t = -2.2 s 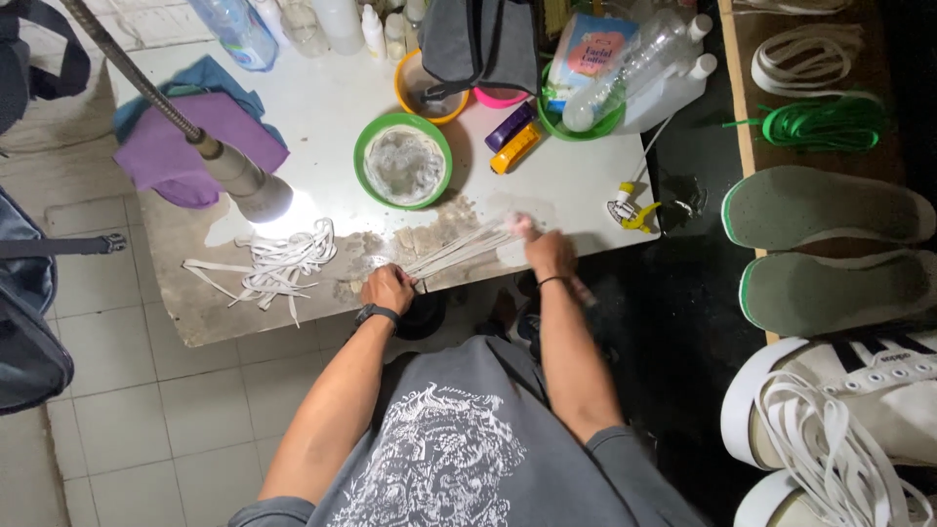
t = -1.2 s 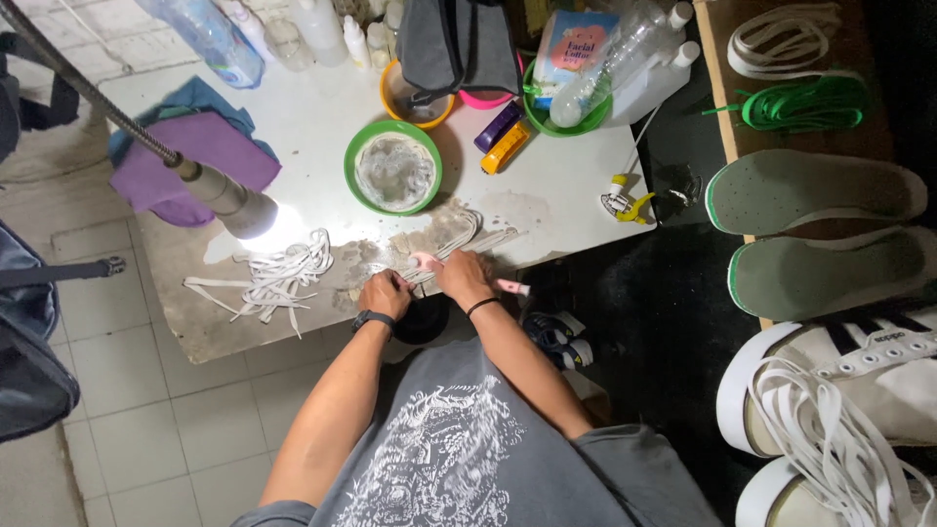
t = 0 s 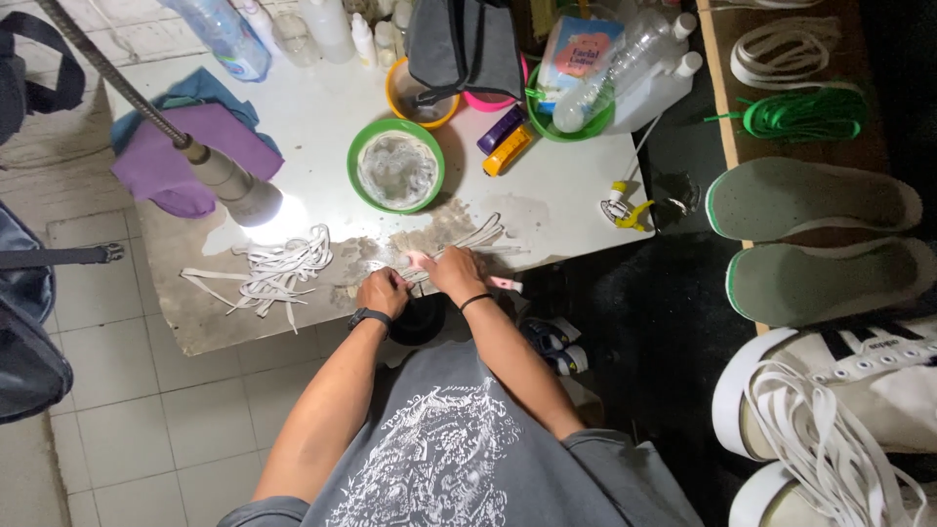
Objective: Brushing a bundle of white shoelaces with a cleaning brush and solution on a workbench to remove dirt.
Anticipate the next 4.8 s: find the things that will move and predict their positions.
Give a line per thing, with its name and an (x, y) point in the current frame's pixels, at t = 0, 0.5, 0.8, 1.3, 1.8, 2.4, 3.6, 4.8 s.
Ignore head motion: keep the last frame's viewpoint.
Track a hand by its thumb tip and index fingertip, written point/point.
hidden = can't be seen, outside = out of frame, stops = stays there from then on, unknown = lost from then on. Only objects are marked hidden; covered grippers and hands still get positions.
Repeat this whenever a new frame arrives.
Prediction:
pink cleaning brush: (441, 266) (496, 253) (442, 283) (521, 263) (543, 249) (455, 281) (447, 270) (444, 279)
bundle of white shoelaces: (460, 246) (443, 259) (451, 254) (445, 257) (449, 256) (458, 254) (458, 245) (455, 253)
right hand: (419, 262)/(446, 266) (479, 241)/(498, 261) (427, 278)/(452, 287) (516, 251)/(527, 268) (530, 235)/(547, 256) (442, 275)/(461, 285) (426, 261)/(449, 274) (425, 273)/(453, 277)

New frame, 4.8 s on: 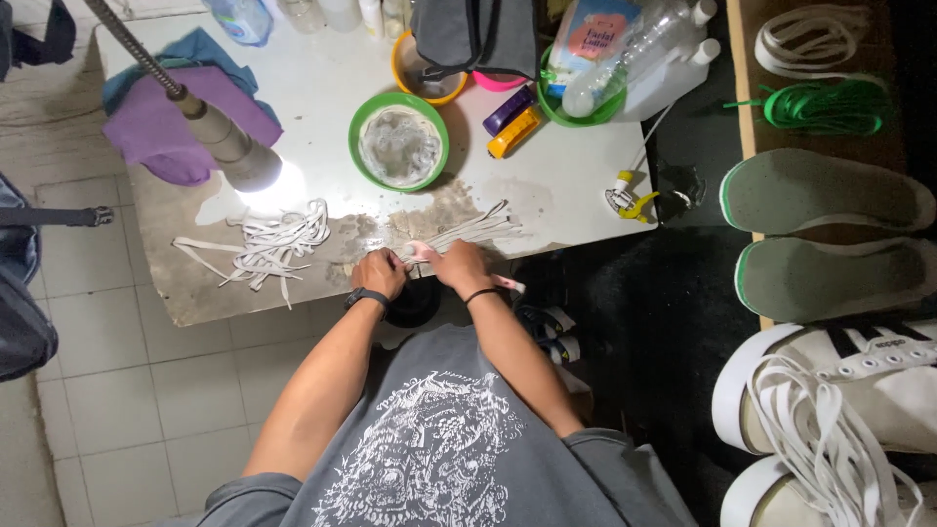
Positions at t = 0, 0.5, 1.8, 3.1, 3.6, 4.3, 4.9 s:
pink cleaning brush: (444, 261) (497, 250) (556, 241) (529, 232) (441, 264) (525, 223) (453, 259)
right hand: (424, 253)/(452, 260) (483, 232)/(494, 250) (547, 222)/(561, 244) (515, 212)/(523, 239) (439, 242)/(456, 256) (511, 203)/(526, 233) (437, 248)/(462, 264)

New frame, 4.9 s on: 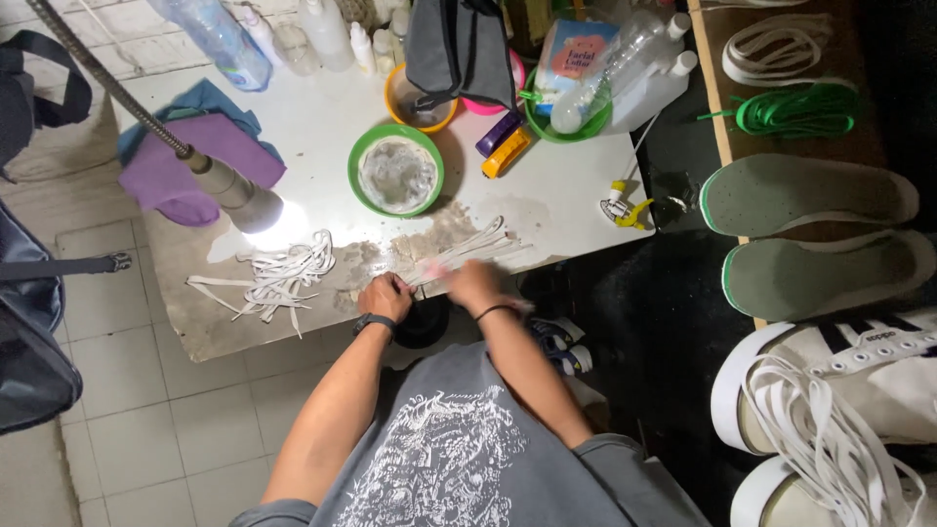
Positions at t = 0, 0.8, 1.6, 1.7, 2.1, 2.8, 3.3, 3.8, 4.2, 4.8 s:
pink cleaning brush: (455, 280) (468, 286) (466, 291) (523, 270) (521, 271) (567, 282) (578, 284) (455, 299) (471, 270) (506, 256)
bundle of white shoelaces: (455, 253) (454, 256) (454, 258) (453, 259) (455, 259) (494, 238) (477, 240) (452, 258) (443, 259) (442, 259)
left hand: (405, 288)/(402, 294) (408, 290)/(402, 294) (408, 287)/(402, 292) (409, 290)/(402, 294) (411, 289)/(401, 291) (502, 256)/(500, 249) (444, 248)/(439, 257) (408, 293)/(404, 291) (406, 296)/(400, 299) (404, 297)/(399, 301)
right hand: (439, 270)/(464, 283) (460, 273)/(472, 294) (451, 276)/(468, 295) (508, 258)/(531, 277) (504, 259)/(526, 280) (562, 271)/(558, 304) (570, 272)/(568, 296) (437, 294)/(454, 311) (450, 261)/(462, 284) (490, 241)/(513, 259)

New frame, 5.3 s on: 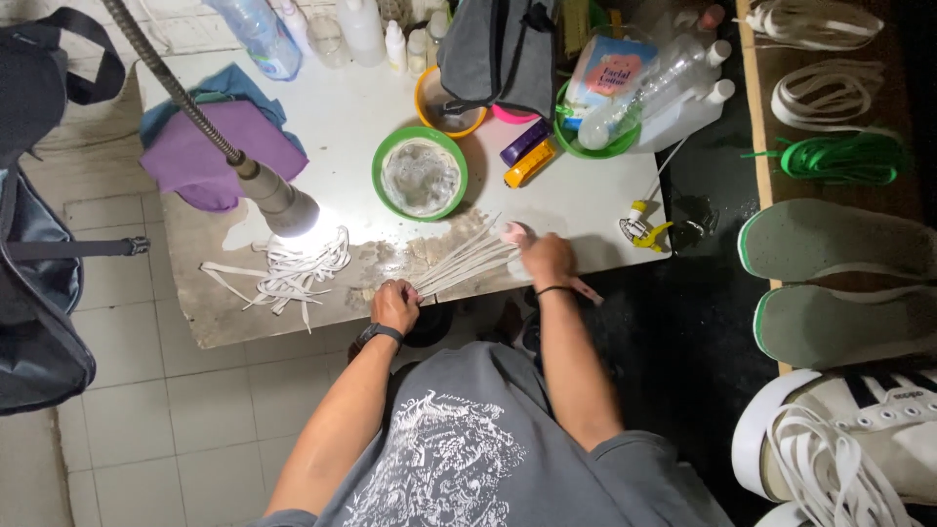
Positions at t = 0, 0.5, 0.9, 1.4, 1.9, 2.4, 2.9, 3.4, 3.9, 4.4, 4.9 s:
pink cleaning brush: (534, 249) (488, 255) (482, 260) (458, 287) (520, 273) (550, 266) (522, 269) (458, 302) (508, 297) (549, 278) (547, 260)
right hand: (519, 235)/(541, 254) (474, 242)/(482, 262) (464, 248)/(479, 270) (438, 281)/(466, 292) (507, 263)/(528, 280) (534, 253)/(555, 269) (512, 251)/(518, 280) (440, 295)/(456, 310) (495, 282)/(507, 302) (538, 261)/(552, 288) (532, 245)/(550, 266)

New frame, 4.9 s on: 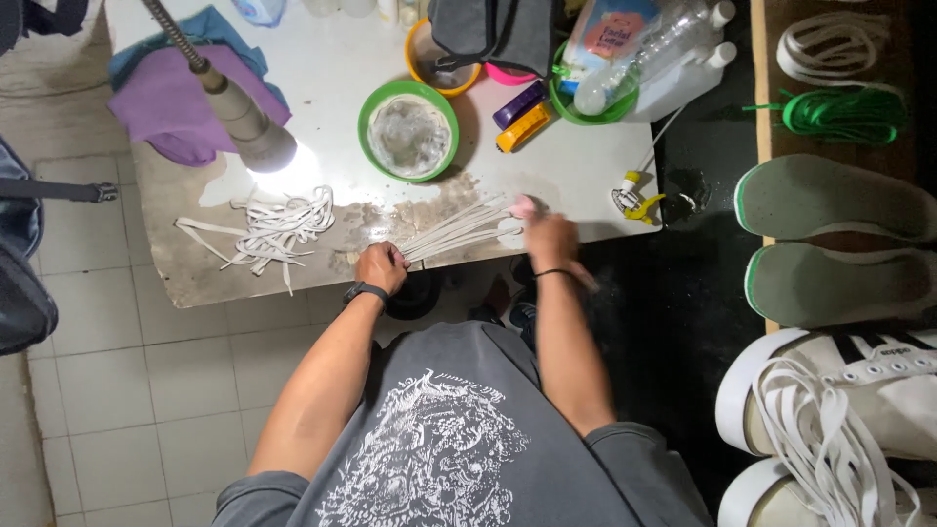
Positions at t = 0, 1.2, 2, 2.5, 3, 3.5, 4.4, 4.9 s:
pink cleaning brush: (539, 225) (558, 225) (554, 282) (578, 275) (518, 245) (495, 228) (459, 249) (529, 244)
bundle of white shoelaces: (451, 234) (461, 232) (435, 240) (474, 203) (442, 237) (446, 235) (464, 229) (456, 234)
left hand: (401, 259)/(400, 265) (407, 259)/(402, 262) (503, 224)/(503, 224) (485, 216)/(479, 200) (411, 266)/(385, 239) (399, 251)/(398, 252) stops
right hand: (525, 209)/(542, 232) (544, 212)/(562, 232) (548, 272)/(555, 301) (573, 263)/(565, 289) (504, 228)/(509, 254) (473, 223)/(488, 231) (440, 240)/(466, 258) (514, 235)/(530, 254)

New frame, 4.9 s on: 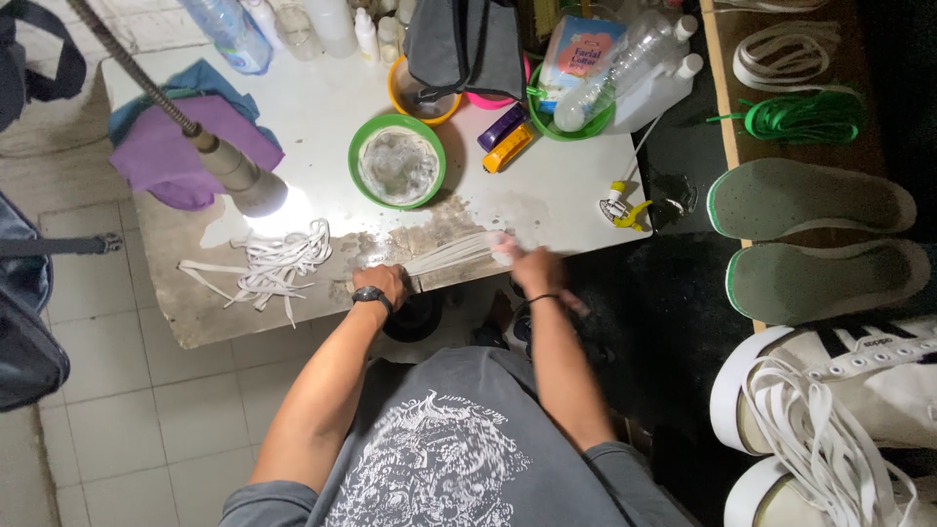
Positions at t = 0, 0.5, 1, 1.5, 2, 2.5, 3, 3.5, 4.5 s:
pink cleaning brush: (521, 259) (535, 251) (461, 263) (461, 276) (521, 258) (530, 246) (474, 257) (455, 279) (539, 253)
bundle of white shoelaces: (451, 255) (454, 251) (466, 244) (457, 250) (449, 255) (453, 252) (438, 258) (457, 251) (452, 253)
right hand: (506, 252)/(523, 269) (520, 234)/(533, 261) (449, 258)/(458, 271) (445, 268)/(461, 282) (502, 251)/(523, 271) (515, 234)/(537, 252) (459, 255)/(470, 266) (441, 272)/(456, 281) (516, 229)/(536, 259)

